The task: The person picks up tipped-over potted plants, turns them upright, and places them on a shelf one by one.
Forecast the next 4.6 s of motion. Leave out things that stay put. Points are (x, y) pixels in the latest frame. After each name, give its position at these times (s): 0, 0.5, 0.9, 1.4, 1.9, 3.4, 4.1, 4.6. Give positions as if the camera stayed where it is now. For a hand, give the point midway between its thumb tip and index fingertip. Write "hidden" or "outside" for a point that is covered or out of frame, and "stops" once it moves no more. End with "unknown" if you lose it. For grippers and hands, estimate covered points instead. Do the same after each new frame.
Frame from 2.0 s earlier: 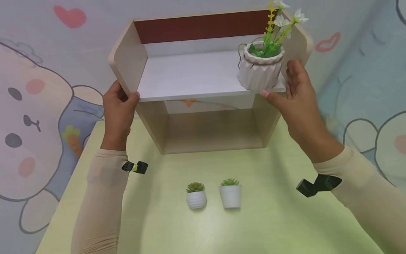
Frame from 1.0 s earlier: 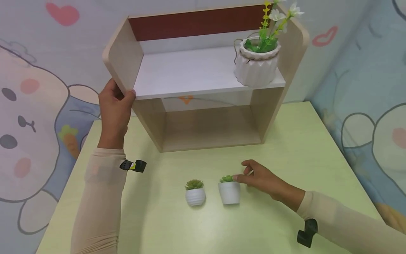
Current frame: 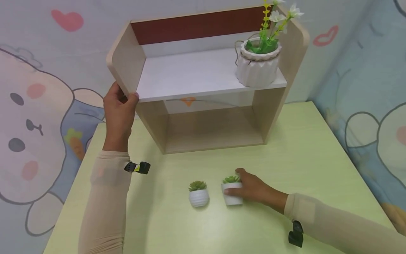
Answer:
green succulent in smooth white pot: (233, 191) (236, 190) (239, 186) (238, 187) (238, 188) (227, 104) (214, 76) (208, 70)
right hand: (228, 177) (233, 175) (235, 175) (236, 178) (234, 183) (224, 103) (209, 75) (205, 68)

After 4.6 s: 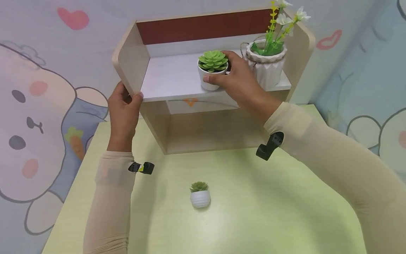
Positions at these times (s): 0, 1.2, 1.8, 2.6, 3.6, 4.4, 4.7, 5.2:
yellowish succulent in ribbed white pot: (200, 195) (200, 195) (200, 195) (200, 195) (199, 196) (205, 195) (212, 186) (214, 186)
right hand: (210, 69) (225, 93) (216, 144) (207, 177) (199, 189) (204, 187) (212, 179) (214, 180)

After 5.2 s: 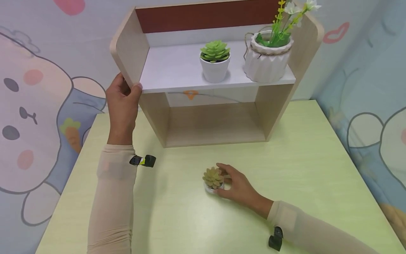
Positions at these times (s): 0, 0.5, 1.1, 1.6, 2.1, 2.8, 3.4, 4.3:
yellowish succulent in ribbed white pot: (214, 181) (214, 183) (214, 184) (213, 186) (211, 173) (194, 128) (174, 89) (165, 68)
right hand: (213, 174) (215, 177) (214, 179) (213, 183) (212, 171) (198, 129) (177, 96) (166, 76)

